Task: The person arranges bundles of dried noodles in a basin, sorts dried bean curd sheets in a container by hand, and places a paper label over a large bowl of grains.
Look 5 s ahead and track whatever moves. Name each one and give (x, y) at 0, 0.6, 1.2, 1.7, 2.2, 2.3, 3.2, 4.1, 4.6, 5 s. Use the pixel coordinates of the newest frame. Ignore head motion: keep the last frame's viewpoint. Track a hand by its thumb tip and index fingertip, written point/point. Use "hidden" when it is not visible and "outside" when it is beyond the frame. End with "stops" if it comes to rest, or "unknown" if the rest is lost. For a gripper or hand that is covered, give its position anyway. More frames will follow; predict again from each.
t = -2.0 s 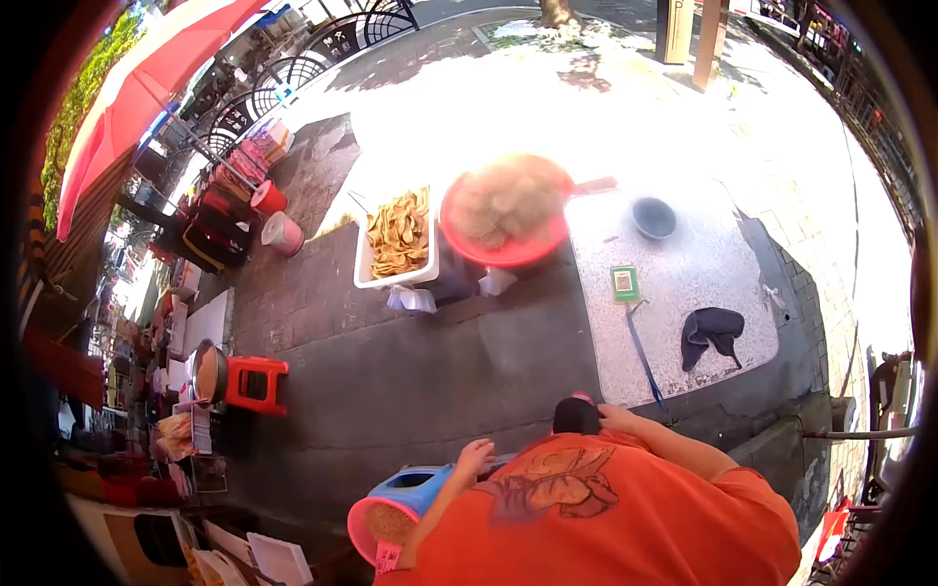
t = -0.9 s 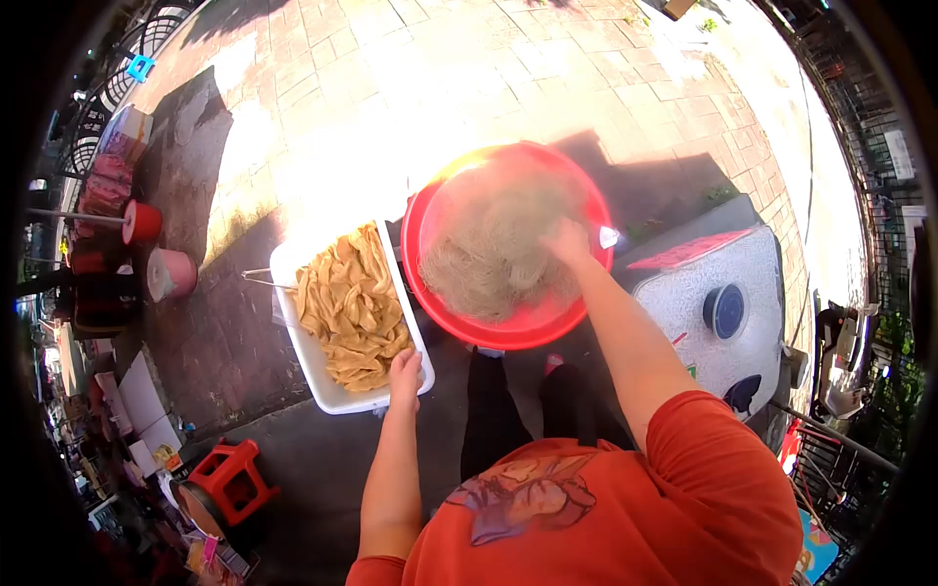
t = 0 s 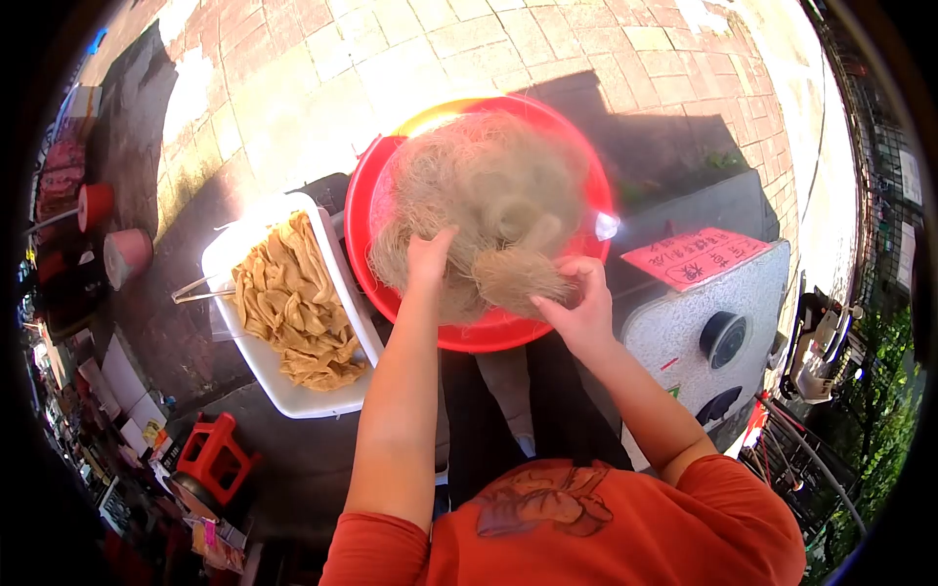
dried noodle bundle: (517, 278) (457, 285) (372, 321) (395, 355) (476, 279) (475, 281) (471, 280) hidden hidden hidden
dried noodle bundle: hidden hidden (510, 265) (422, 285) (473, 233) (473, 233) (473, 233) hidden hidden hidden
dried noodle bundle: hidden hidden hidden hidden hidden hidden (535, 249) (504, 253) (489, 194) (489, 194)
left hand: (448, 226)/(436, 225) (413, 288)/(418, 259) (341, 343)/(351, 298) (363, 321)/(384, 286) (463, 284)/(442, 255) (464, 284)/(441, 255) (444, 266)/(435, 245) (406, 284)/(401, 255) (420, 275)/(365, 270) (448, 263)/(380, 257)
right hand: (537, 301)/(564, 272) (477, 267)/(493, 243) (538, 250)/(556, 235) (484, 248)/(488, 225) (562, 179)/(558, 181) (553, 192)/(544, 201) (553, 250)/(559, 254) (548, 277)/(565, 253) (540, 210)/(536, 208) (512, 261)/(511, 279)

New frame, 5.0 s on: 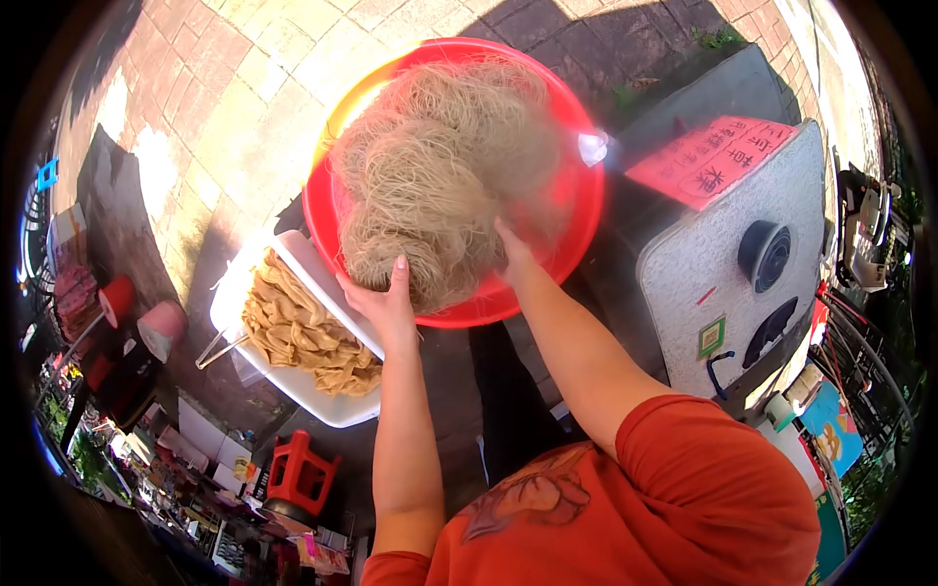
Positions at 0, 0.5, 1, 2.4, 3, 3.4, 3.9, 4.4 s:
dried noodle bundle: (491, 249) (526, 246) (482, 316) (398, 232) (383, 228) (373, 225) hidden hidden
dried noodle bundle: hidden (515, 149) (515, 149) (534, 161) (547, 255) (483, 199) (405, 248) (419, 248)
left hand: (402, 260)/(338, 275) (397, 250)/(335, 265) (390, 273)/(353, 269) (419, 252)/(339, 247) unknown
right hand: (494, 221)/(505, 236) (557, 279)/(564, 275) (564, 364)/(572, 340) (522, 184)/(535, 176) (560, 273)/(567, 243) (529, 218)/(526, 171) (498, 129)/(517, 96) (472, 178)/(494, 143)

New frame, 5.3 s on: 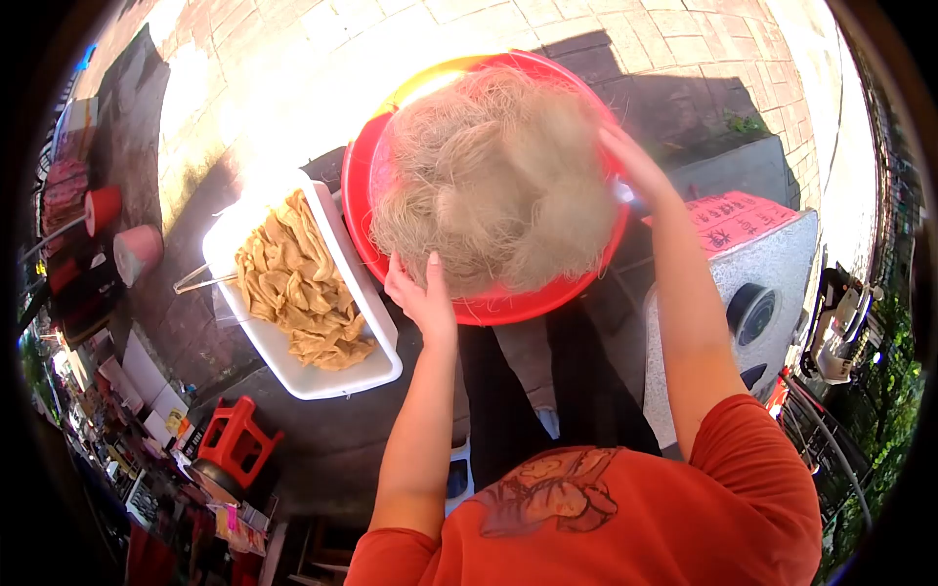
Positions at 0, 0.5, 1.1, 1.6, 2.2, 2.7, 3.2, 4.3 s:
dried noodle bundle: hidden hidden (449, 254) (433, 271) (424, 258) (491, 189) (478, 182) (478, 182)
left hand: (437, 255)/(403, 252) (503, 235)/(488, 220) (413, 272)/(415, 278) (451, 285)/(426, 275) (404, 311)/(372, 279) (426, 278)/(423, 270) (399, 237)/(401, 240) (445, 245)/(412, 249)
right hand: (600, 132)/(597, 126) (565, 198)/(596, 176) (598, 216)/(622, 194) (473, 273)/(456, 238) (491, 189)/(460, 201) (523, 231)/(517, 176) (491, 210)/(476, 167) (507, 218)/(500, 173)

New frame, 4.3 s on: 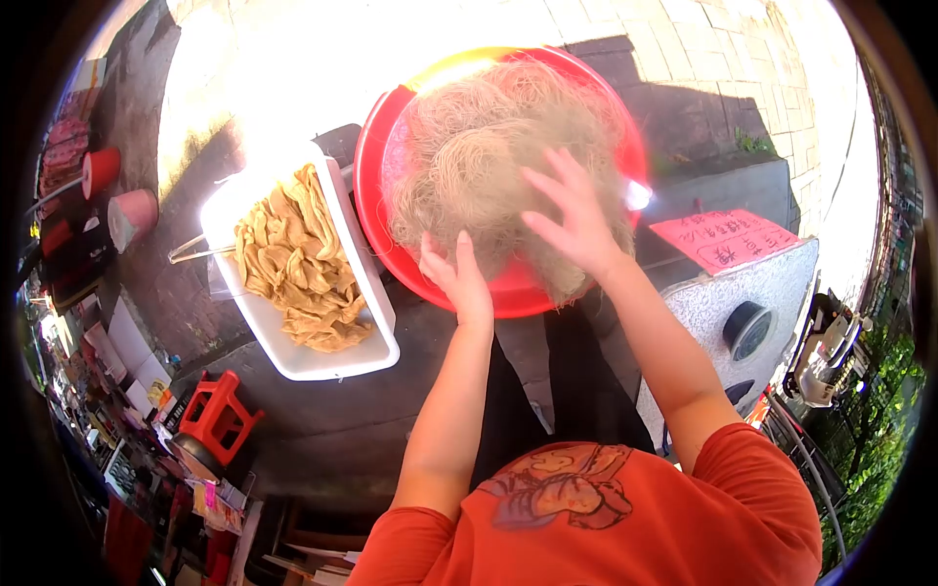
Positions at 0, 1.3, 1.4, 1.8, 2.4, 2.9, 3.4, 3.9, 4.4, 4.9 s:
dried noodle bundle: hidden (466, 264) (468, 270) (465, 336) (550, 212) (561, 219) (561, 219) (561, 219) hidden hidden
left hand: (463, 235)/(426, 236) (474, 269)/(466, 263) (475, 275)/(467, 269) (463, 339)/(455, 320) (550, 240)/(543, 235) (454, 249)/(410, 249) (441, 197)/(426, 196) (455, 223)/(407, 219) (475, 235)/(430, 218) (428, 392)/(419, 390)
right hand: (533, 215)/(531, 170) (487, 249)/(468, 229) (490, 242)/(471, 227) (493, 235)/(481, 232) (596, 193)/(598, 153) (619, 211)/(630, 209) (583, 212)/(579, 218) (596, 148)/(604, 136) (479, 111)/(489, 92) (519, 313)/(520, 319)

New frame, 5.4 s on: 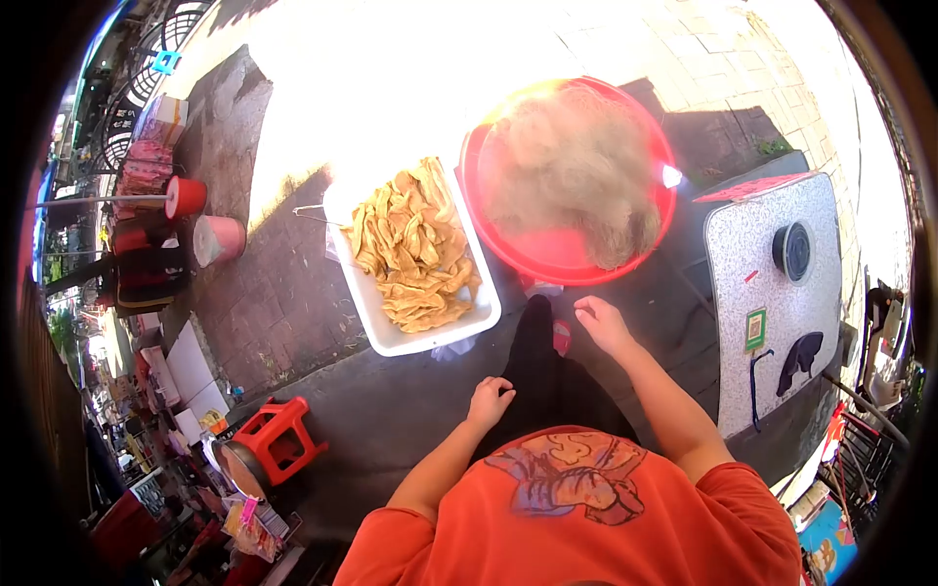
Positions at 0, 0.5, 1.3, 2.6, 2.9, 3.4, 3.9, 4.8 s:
dried bean curd sheet: hidden hidden (404, 268) (374, 298) (385, 277) (395, 273) stops
left hand: (512, 392)/(508, 386) (411, 288)/(403, 283) (406, 283)/(405, 277) (363, 280)/(363, 274) (395, 279)/(392, 270) (425, 293)/(418, 284) (417, 290)/(408, 275) (405, 284)/(403, 275)
right hand: (579, 313)/(578, 305) (562, 350)/(564, 344) (416, 279)/(417, 263) (387, 294)/(390, 288) (397, 265)/(396, 262) (405, 254)/(405, 250) (397, 238)/(401, 233) (435, 289)/(435, 284)

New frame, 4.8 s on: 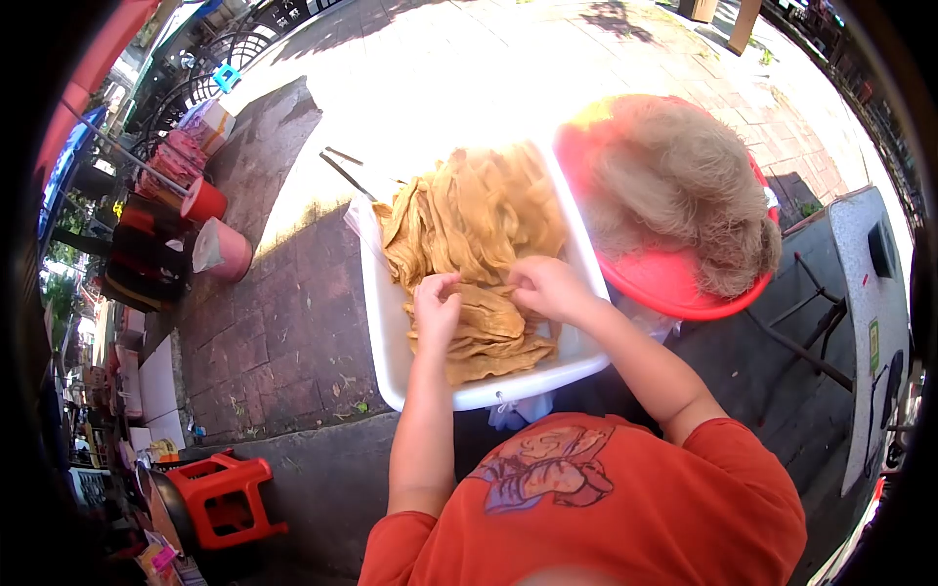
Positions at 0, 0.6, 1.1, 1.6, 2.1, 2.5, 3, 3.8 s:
dried bean curd sheet: (484, 300) (511, 281) (506, 256) hidden hidden hidden hidden hidden
dried bean curd sheet: hidden hidden hidden (450, 290) (449, 287) (451, 281) (491, 317) hidden
left hand: (458, 294)/(459, 279) (507, 302)/(501, 286) (485, 294)/(479, 290) (460, 297)/(452, 279) (439, 273)/(438, 260) (432, 268)/(429, 262) (477, 328)/(487, 306) (423, 284)/(427, 282)
right hand: (519, 292)/(520, 284) (513, 230)/(511, 225) (522, 223)/(523, 221) (498, 280)/(480, 267) (484, 314)/(483, 306) (479, 297)/(472, 287) (495, 213)/(491, 193) (472, 285)/(468, 275)

